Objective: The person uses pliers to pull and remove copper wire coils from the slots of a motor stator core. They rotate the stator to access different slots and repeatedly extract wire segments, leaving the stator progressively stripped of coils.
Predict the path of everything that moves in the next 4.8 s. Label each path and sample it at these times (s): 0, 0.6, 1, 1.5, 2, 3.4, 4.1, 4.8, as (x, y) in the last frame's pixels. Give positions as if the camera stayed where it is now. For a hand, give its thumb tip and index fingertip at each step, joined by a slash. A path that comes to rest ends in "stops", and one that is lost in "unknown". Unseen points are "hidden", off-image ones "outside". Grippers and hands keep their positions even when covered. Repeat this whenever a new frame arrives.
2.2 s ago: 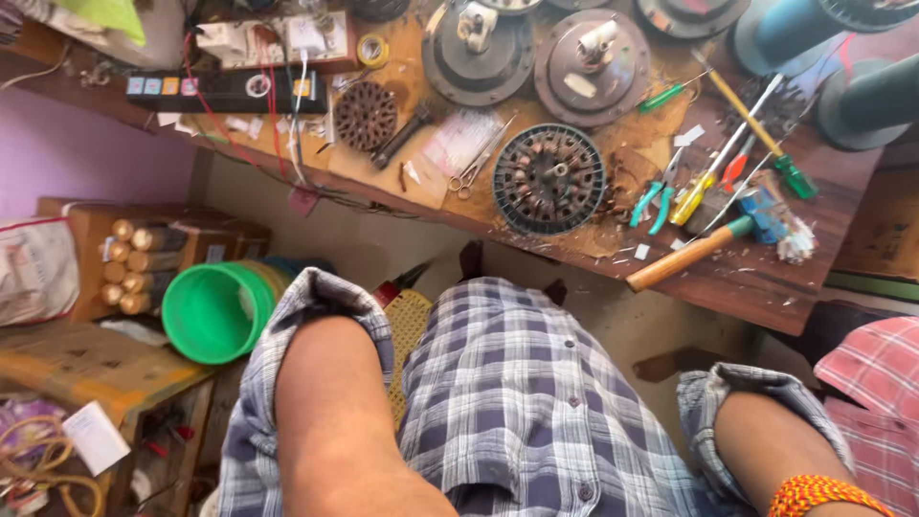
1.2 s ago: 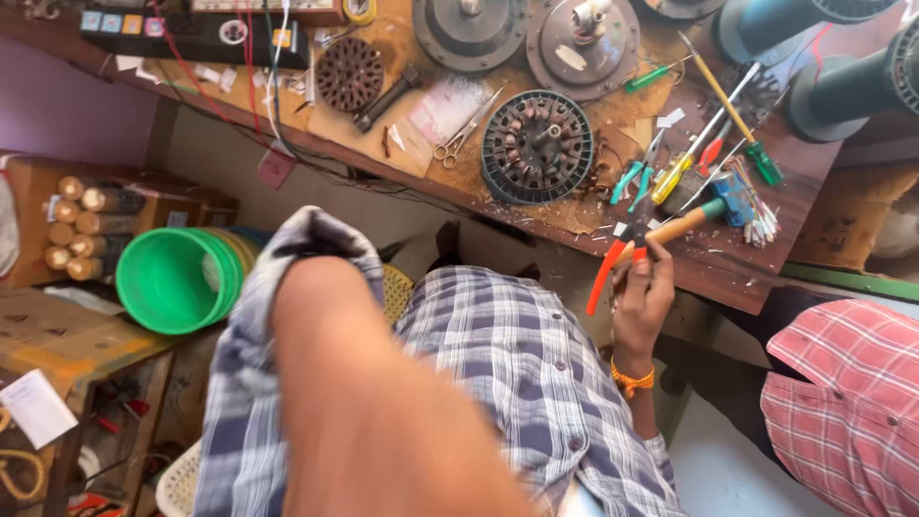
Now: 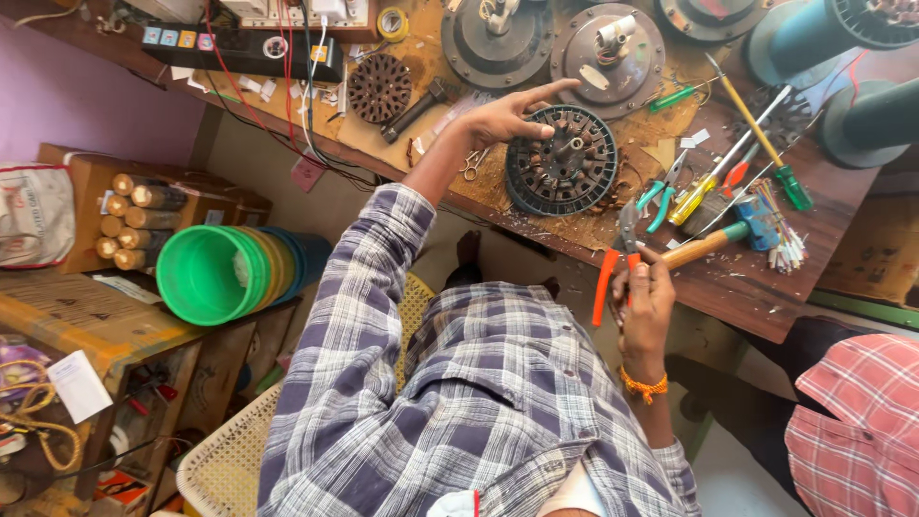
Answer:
red-handled cutting pliers: (622, 257) (601, 228) (582, 213) (614, 238) (569, 225) (559, 226) (575, 221) (595, 222)
left hand: (557, 140)/(578, 67) (567, 224)/(592, 237) (571, 213)/(577, 233) (601, 230)/(582, 261) (573, 161)/(572, 104) (603, 171)/(606, 139) (509, 178)/(508, 173) (574, 287)/(566, 286)
right hand: (641, 262)/(632, 248) (612, 233)/(610, 215) (588, 231)/(589, 203) (627, 257)/(631, 229) (600, 242)/(598, 224) (608, 234)/(596, 244) (618, 235)/(597, 227) (613, 249)/(601, 222)

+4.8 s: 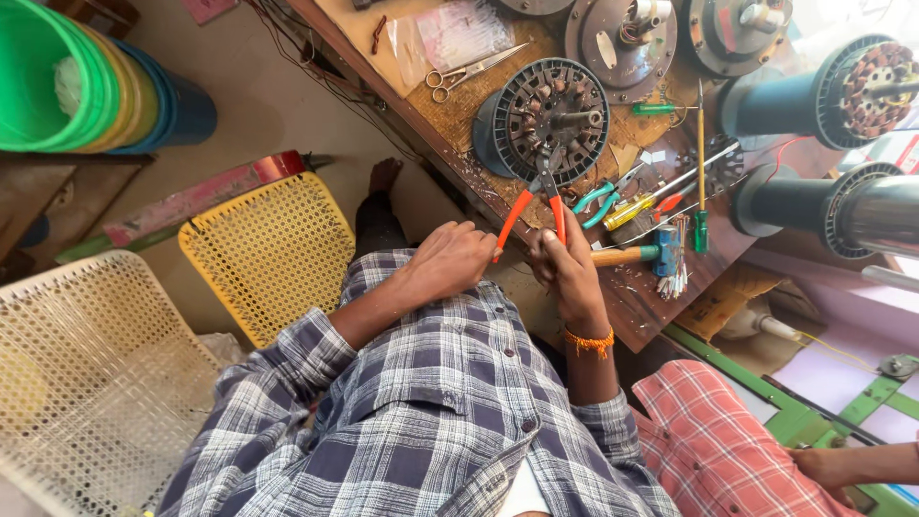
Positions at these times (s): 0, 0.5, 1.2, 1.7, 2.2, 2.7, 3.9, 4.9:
red-handled cutting pliers: (538, 201) (526, 200) (501, 184) (502, 178) (504, 184) (550, 226) (560, 199) (515, 190)
left hand: (494, 257)/(485, 253) (469, 247)/(462, 238) (554, 52)/(551, 43) (542, 35)/(545, 32) (538, 39)/(538, 36) (477, 49)/(482, 56) (539, 174)/(513, 214) (561, 105)/(572, 86)
right hand: (547, 234)/(543, 203) (539, 209)/(485, 211) (507, 191)/(473, 193) (480, 193)/(475, 194) (486, 195)/(494, 192) (535, 232)/(527, 226) (579, 220)/(584, 196) (542, 214)/(545, 188)

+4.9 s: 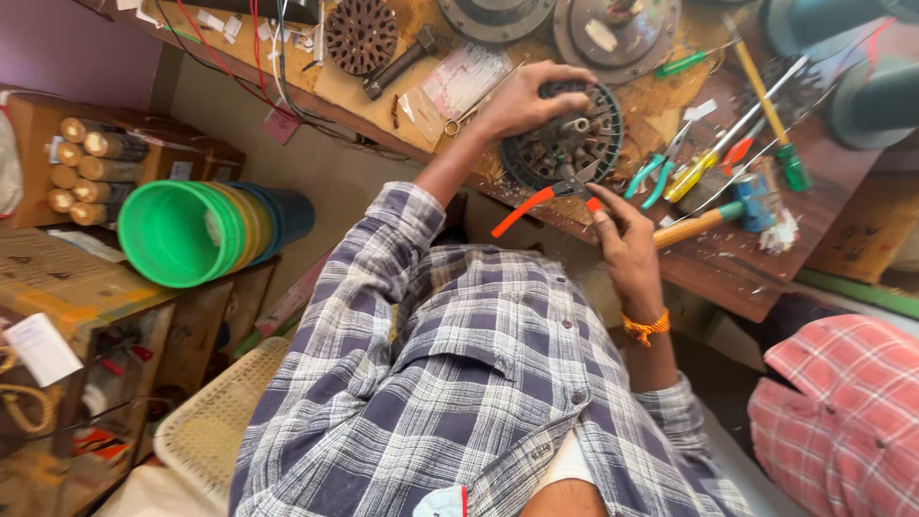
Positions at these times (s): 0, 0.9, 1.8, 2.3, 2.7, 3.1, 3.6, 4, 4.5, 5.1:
red-handled cutting pliers: (560, 197) (566, 198) (587, 201) (577, 208) (572, 207) (598, 209) (620, 192) (623, 189) (670, 215) (628, 202)
stator core with copper coils and shaft: (566, 135) (567, 138) (575, 127) (575, 127) (582, 131) (583, 130) (579, 126) stops
left hand: (580, 103)/(587, 80) (589, 119)/(606, 82) (557, 272)/(555, 269) (570, 185)/(562, 130) (616, 135)/(601, 77) (612, 140)/(607, 86) (559, 82)/(574, 56) (555, 82)/(575, 64) unknown
right hand: (593, 210)/(590, 184) (593, 213)/(591, 193) (600, 213)/(578, 200) (571, 217)/(549, 219) (553, 229)/(551, 225) (586, 233)/(607, 192) (631, 224)/(639, 177) (635, 222)/(637, 166) (654, 223)/(642, 207) (638, 215)/(645, 187)

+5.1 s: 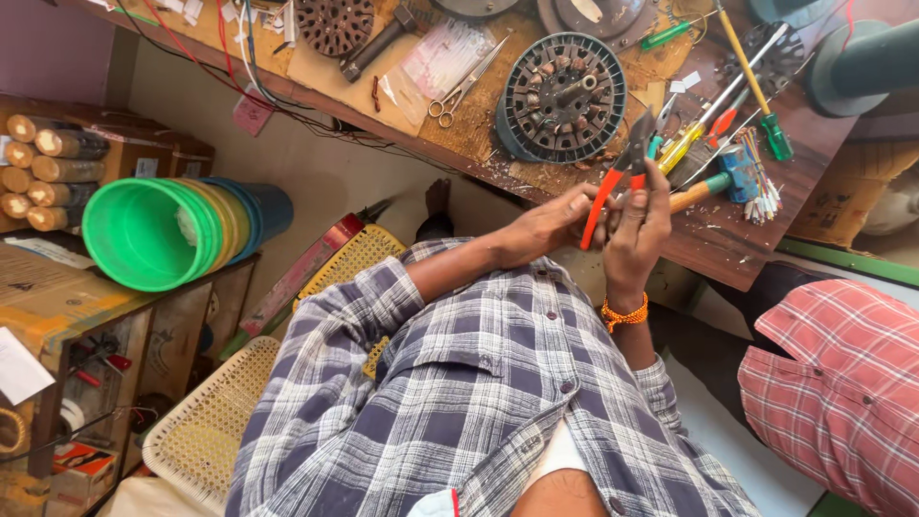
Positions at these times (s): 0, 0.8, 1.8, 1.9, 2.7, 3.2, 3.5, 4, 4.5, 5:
red-handled cutting pliers: (623, 175) (544, 170) (550, 171) (555, 166) (566, 174) (551, 178) (556, 174) (602, 198) (618, 221) (676, 218)
left hand: (577, 197)/(600, 205) (513, 88)/(508, 80) (553, 67)/(568, 40) (553, 66)/(567, 39) (540, 239)/(527, 247) (547, 142)/(529, 86) (573, 113)/(546, 35) (583, 109)/(577, 58) (587, 89)/(585, 66) (545, 88)/(547, 71)
right hand: (635, 188)/(640, 159) (580, 195)/(579, 171) (581, 188)/(579, 171) (589, 186)/(582, 167) (587, 184)/(572, 165) (550, 189)/(530, 196) (536, 199)/(539, 199) (583, 218)/(588, 189) (597, 232)/(639, 190) (630, 192)/(649, 151)

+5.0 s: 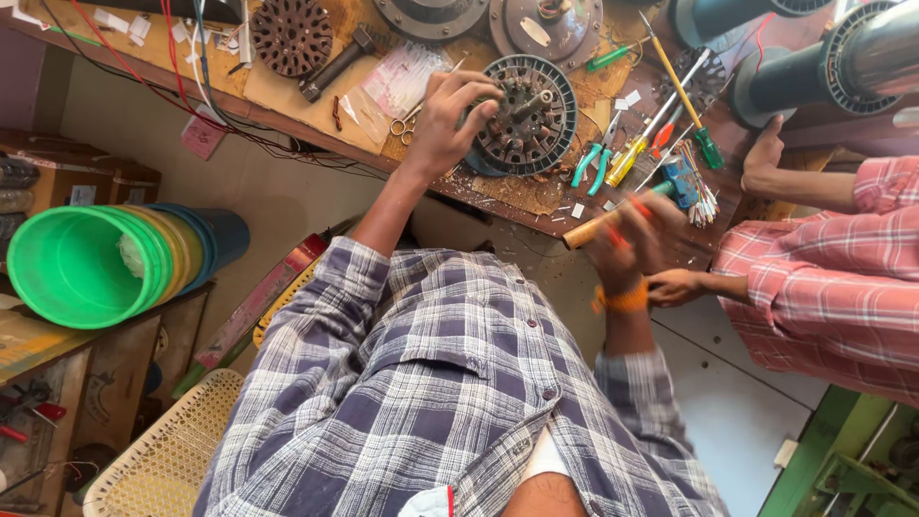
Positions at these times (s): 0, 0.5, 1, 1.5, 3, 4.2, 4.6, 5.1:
red-handled cutting pliers: (626, 224) (560, 165) (577, 180) (593, 228) (601, 150) (634, 107) stops
stator core with copper coils and shaft: (523, 113) (524, 112) (522, 112) (513, 98) (513, 98) (517, 117) (524, 121) (567, 147)
left hand: (501, 107)/(501, 92) (481, 123)/(493, 102) (473, 122)/(483, 91) outside outside (512, 117)/(514, 83) (551, 109)/(549, 93) (547, 102)/(553, 93)
right hand: (584, 201)/(598, 163) (582, 186)/(574, 143) (591, 203)/(591, 155) (590, 212)/(587, 209) (597, 164)/(599, 137) (537, 232)/(532, 221) (576, 214)/(562, 200) (622, 166)/(602, 115)

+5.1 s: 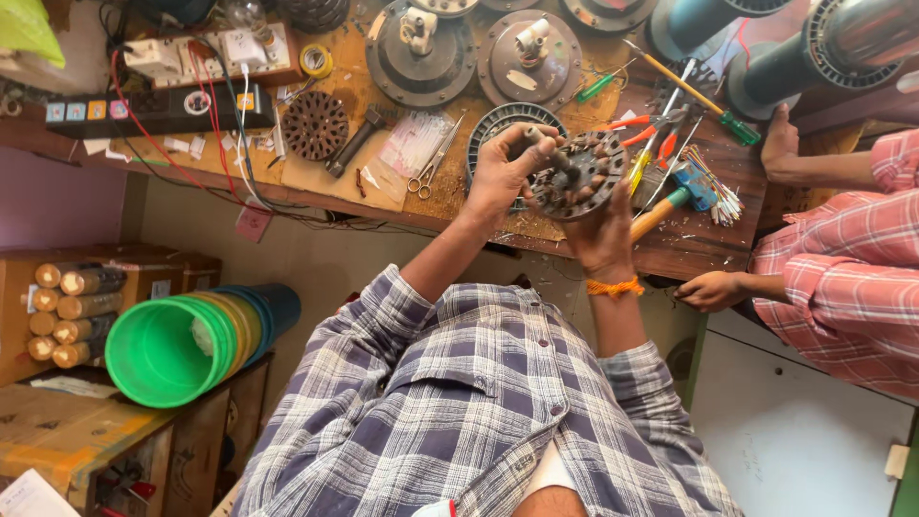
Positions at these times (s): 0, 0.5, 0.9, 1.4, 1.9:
stator core with copper coils and shaft: (577, 174) (518, 159) stops
teal-handled pliers: (603, 175) (603, 175) (600, 184) (607, 166) (619, 206)
left hand: (547, 138)/(552, 128) (384, 174)/(368, 155) (460, 181)/(461, 171) (527, 211)/(554, 130) (512, 210)/(555, 138)
right hand: (630, 182)/(603, 138) (484, 203)/(495, 137) (597, 195)/(602, 183) (595, 171)/(622, 144) (638, 211)/(633, 200)

